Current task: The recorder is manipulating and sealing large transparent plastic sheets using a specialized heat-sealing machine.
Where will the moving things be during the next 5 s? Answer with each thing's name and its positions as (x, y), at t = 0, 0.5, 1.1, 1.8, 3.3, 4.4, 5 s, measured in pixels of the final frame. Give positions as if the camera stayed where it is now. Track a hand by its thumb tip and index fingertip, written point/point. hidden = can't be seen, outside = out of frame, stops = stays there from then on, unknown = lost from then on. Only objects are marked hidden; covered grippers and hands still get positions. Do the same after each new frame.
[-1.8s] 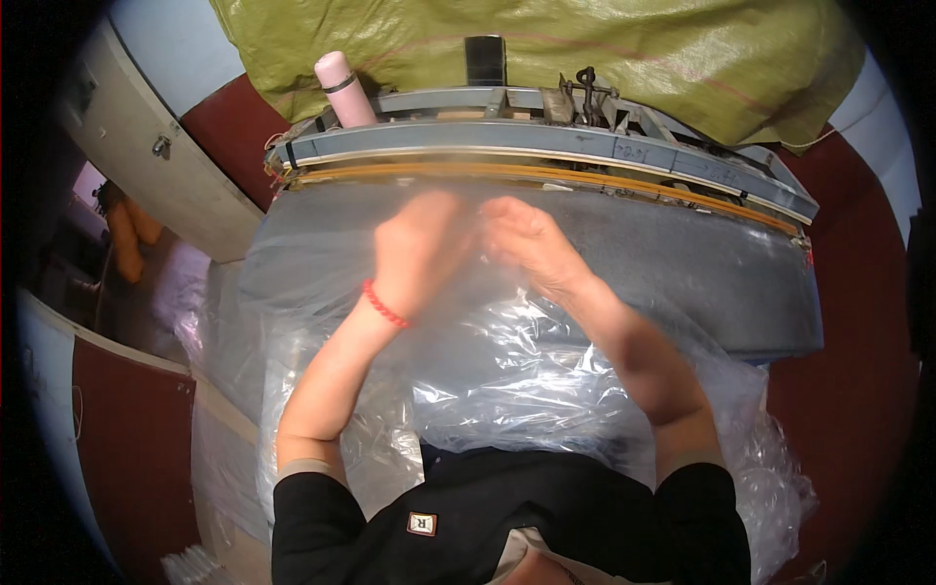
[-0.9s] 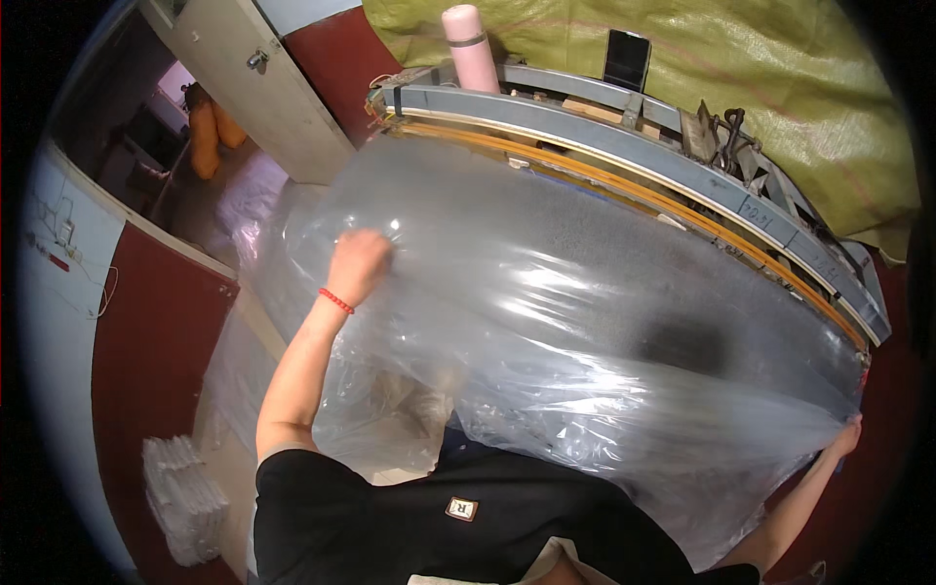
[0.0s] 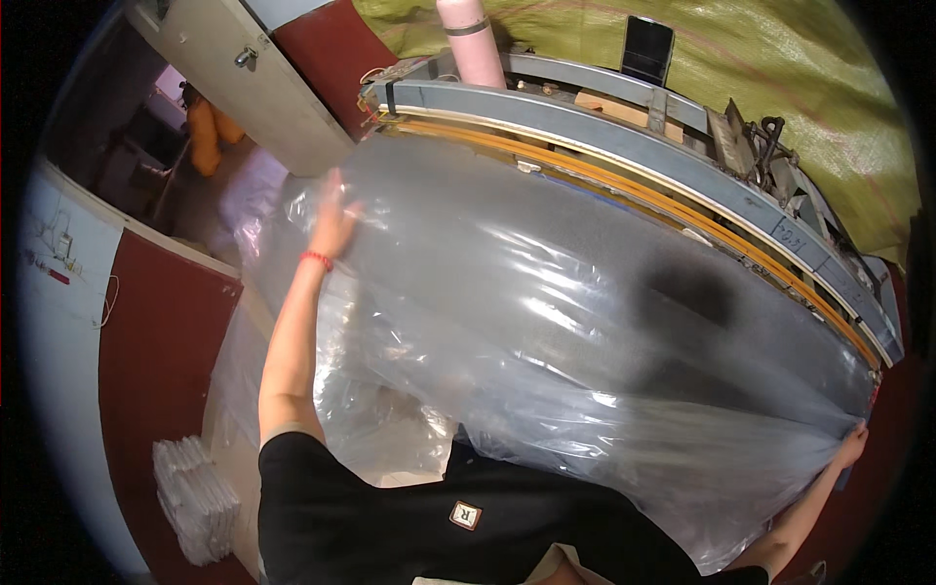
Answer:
large transparent plastic sheet: (541, 344) (568, 309) (596, 352) (692, 417) (607, 360) (660, 384) (677, 366)
left hand: (357, 203)/(341, 171) (352, 119)/(315, 105) (365, 190)/(364, 166) (801, 453)/(809, 440) (399, 258)/(388, 218) (472, 147)/(479, 148) (464, 126)/(462, 134)
right hand: (864, 421)/(865, 425) (862, 428)/(863, 434) (860, 437)/(862, 437) (862, 413)/(853, 416) (864, 415)/(859, 415) (887, 406)/(883, 401) (867, 353)/(866, 361)

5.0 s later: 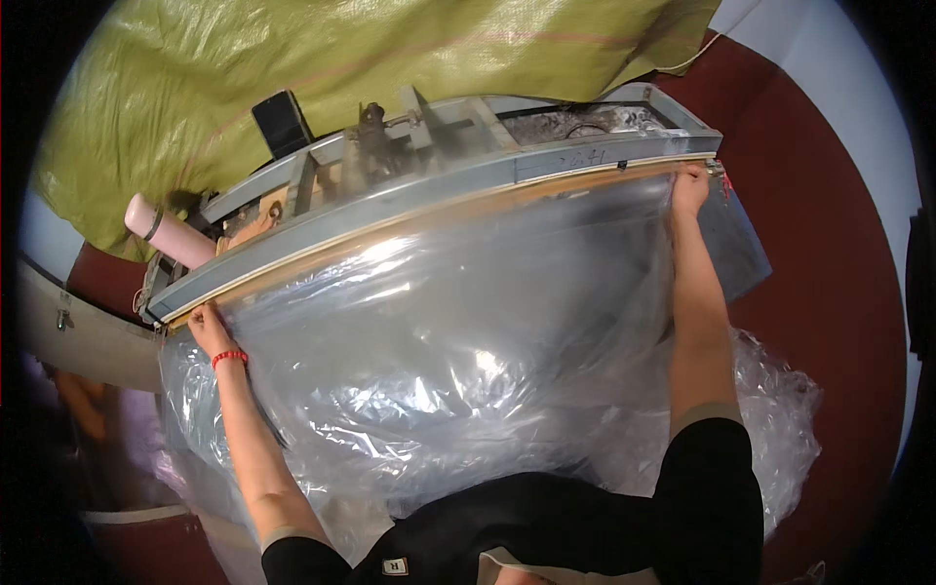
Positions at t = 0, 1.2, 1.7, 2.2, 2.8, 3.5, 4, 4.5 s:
large transparent plastic sheet: (468, 351) (416, 399) (408, 404) (409, 389) (428, 378) (451, 352) (449, 373) (417, 418)
left hand: (203, 298)/(206, 305) (288, 408)/(258, 380) (217, 363)/(183, 351) (224, 330)/(216, 324) (233, 322)/(231, 326) (195, 307)/(200, 313) (215, 347)/(212, 348) (338, 380)/(312, 346)
right hand: (680, 161)/(685, 168) (677, 232)/(688, 237) (700, 241)/(709, 248) (702, 239)/(710, 246) (725, 220)/(727, 228) (669, 160)/(672, 165) (679, 181)/(682, 181) (726, 331)/(729, 324)

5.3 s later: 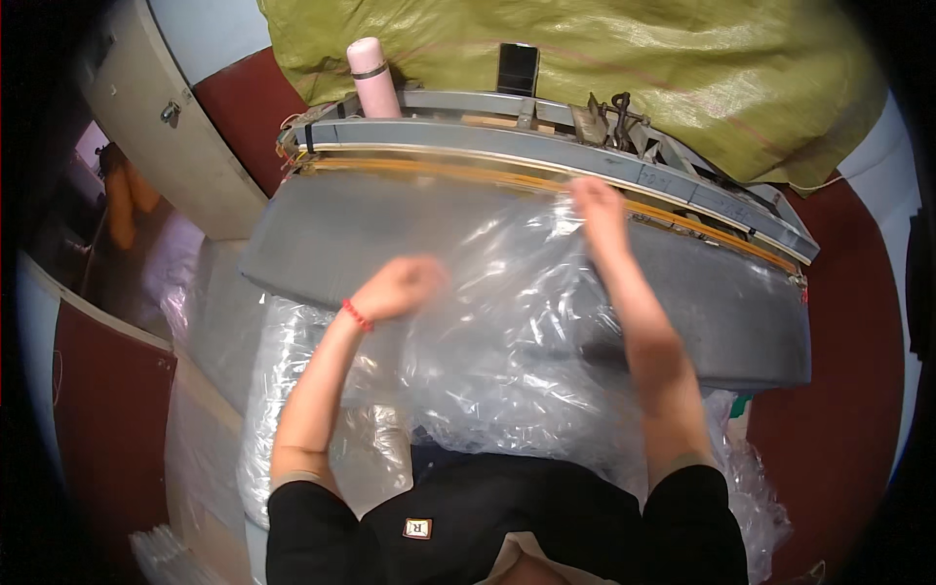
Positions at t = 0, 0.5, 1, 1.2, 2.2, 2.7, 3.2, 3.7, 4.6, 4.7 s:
large transparent plastic sheet: (512, 336) (532, 373) (486, 348) (489, 328) (425, 337) (373, 358) (289, 400) (367, 353) (418, 336) (444, 348)
left hand: (433, 295)/(441, 283) (380, 306)/(387, 279) (209, 244)/(218, 237) (246, 172)/(230, 158) (278, 332)/(277, 330) (207, 336)/(206, 334) (62, 370)/(67, 354) (205, 334)/(207, 321) (211, 499)/(205, 492) (183, 432)/(180, 434)
right hand: (581, 185)/(577, 189) (783, 288)/(775, 290) (809, 328)/(806, 330) (812, 342)/(813, 346) (818, 321)/(824, 324) (615, 200)/(611, 192) (373, 454)/(365, 438) (507, 58)/(488, 31) (583, 276)/(564, 273) (585, 281)/(567, 272)

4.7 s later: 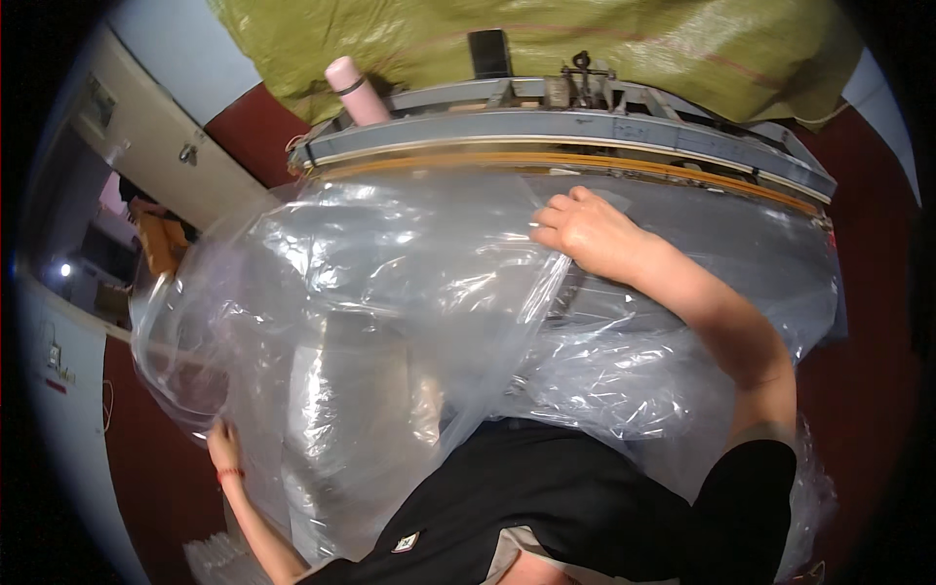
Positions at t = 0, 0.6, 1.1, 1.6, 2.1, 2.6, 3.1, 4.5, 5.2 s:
large transparent plastic sheet: (446, 322) (601, 311) (618, 309) (663, 320) (653, 316) (552, 322) (563, 311) (536, 292) (535, 314)
left hand: (228, 423)/(225, 425) (621, 228)/(620, 224) (589, 199)/(586, 195) (511, 260)/(513, 262) (406, 263)/(399, 257) (409, 217)/(404, 215) (420, 196)/(417, 195) (320, 193)/(319, 190) (422, 291)/(404, 245)
right hand: (567, 241)/(548, 235) (700, 261)/(683, 243) (695, 221)/(686, 221) (813, 285)/(814, 291) (823, 284)/(830, 293) (865, 304)/(864, 304) (881, 316)/(880, 316) (726, 143)/(741, 130) (803, 285)/(810, 294)

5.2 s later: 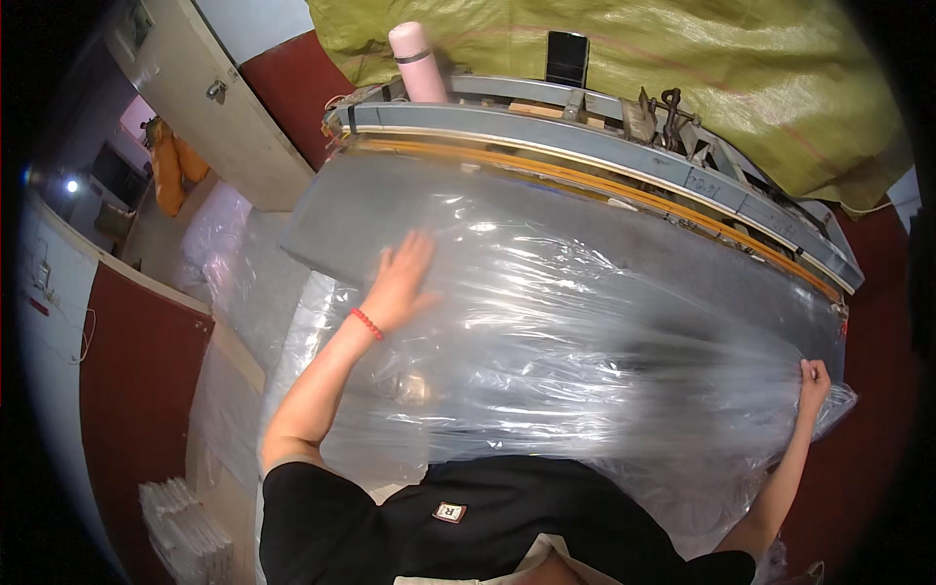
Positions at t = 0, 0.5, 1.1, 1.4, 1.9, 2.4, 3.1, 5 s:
large transparent plastic sheet: (556, 344) (562, 342) (556, 347) (564, 346) (590, 319) (601, 314) (605, 359) (554, 361)
left hand: (443, 298)/(431, 244) (434, 207)/(454, 196) (412, 208)/(406, 186) (417, 201)/(411, 195) (404, 145)/(404, 150) (381, 147)/(378, 150) (494, 416)/(507, 393) (553, 277)/(555, 271)
right hand: (807, 361)/(810, 371) (808, 363)/(810, 374) (809, 364)/(810, 375) (812, 362)/(812, 373) (808, 277)/(807, 281) (820, 278)/(819, 281) (819, 428)/(815, 427) (610, 183)/(599, 182)

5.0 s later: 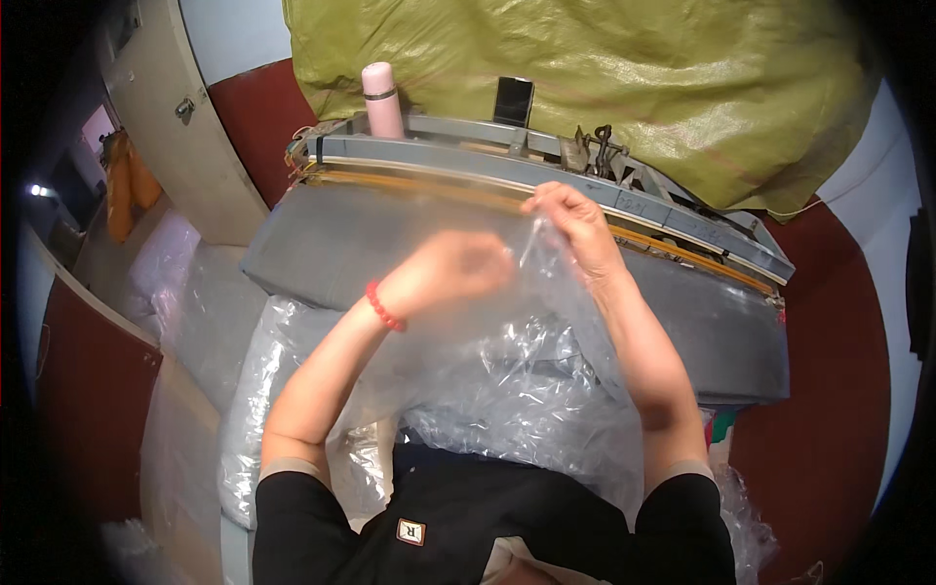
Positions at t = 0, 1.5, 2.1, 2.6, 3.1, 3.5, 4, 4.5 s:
large transparent plastic sheet: (512, 351) (512, 337) (604, 374) (602, 373) (620, 380) (611, 377) (516, 349) (503, 345)
left hand: (506, 278)/(507, 273) (292, 217)/(290, 190) (693, 450)/(713, 430) (695, 460)/(702, 458) (664, 436)/(677, 410) (586, 447)/(596, 437) (184, 226)/(183, 211) (328, 258)/(325, 243)
right hand: (549, 201)/(540, 201) (787, 356)/(788, 356) (780, 342)/(774, 352) (785, 342)/(777, 350) (782, 343)/(774, 351) (781, 341)/(780, 340) (780, 344)/(775, 350) (787, 349)/(782, 355)

